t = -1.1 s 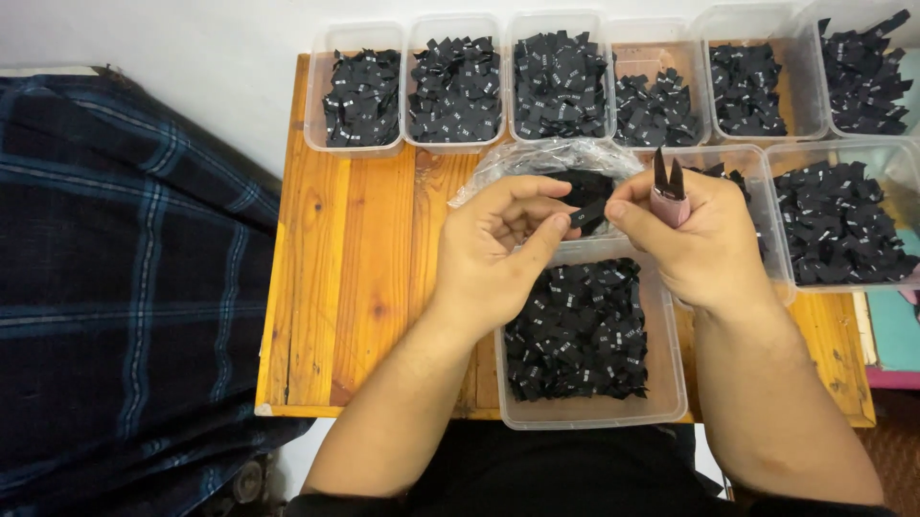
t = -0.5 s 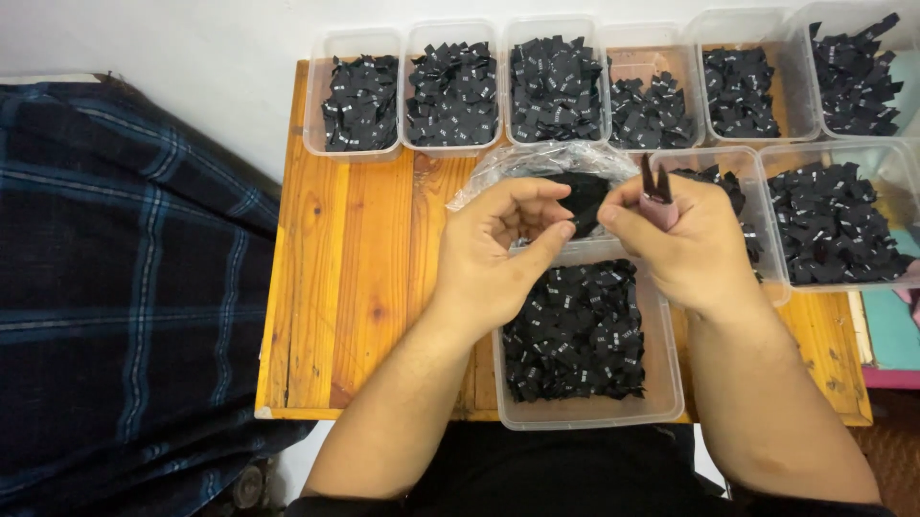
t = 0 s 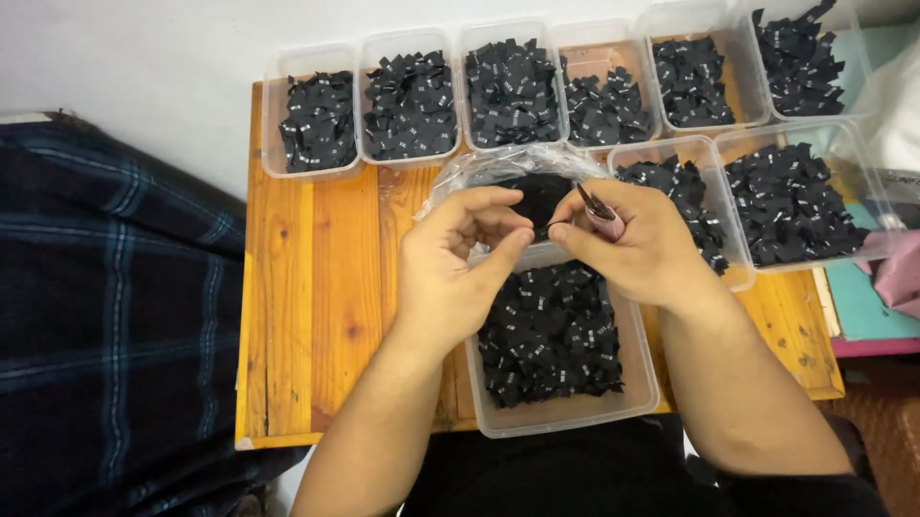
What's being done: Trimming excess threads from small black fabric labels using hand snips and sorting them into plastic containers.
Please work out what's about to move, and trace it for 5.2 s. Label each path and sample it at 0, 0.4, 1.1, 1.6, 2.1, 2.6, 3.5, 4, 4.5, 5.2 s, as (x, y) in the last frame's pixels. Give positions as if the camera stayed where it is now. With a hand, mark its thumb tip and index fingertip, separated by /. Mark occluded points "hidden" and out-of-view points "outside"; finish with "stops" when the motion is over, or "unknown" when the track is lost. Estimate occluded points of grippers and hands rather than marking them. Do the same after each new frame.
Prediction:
pink-handled thread snips: (601, 214) (598, 215) (593, 229) (570, 228) (562, 232) (561, 232) (562, 233) (583, 222) (606, 223) (710, 194)
small black fabric label: (542, 233) (534, 225) (531, 227) (518, 220) (518, 221) (518, 222) (519, 221) (525, 220) (556, 227) hidden
left hand: (525, 229)/(518, 193) (530, 232)/(521, 218) (533, 231)/(527, 221) (510, 220)/(511, 207) (510, 224)/(509, 212) (510, 225)/(510, 213) (512, 224)/(512, 212) (519, 228)/(526, 208) (535, 235)/(537, 205) (518, 326)/(541, 339)
right hand: (559, 230)/(560, 222) (546, 229)/(548, 219) (545, 239)/(540, 231) (559, 226)/(546, 229) (551, 237)/(548, 234) (553, 232)/(547, 235) (554, 231)/(544, 239) (556, 231)/(553, 218) (574, 221)/(573, 211) (689, 208)/(688, 217)

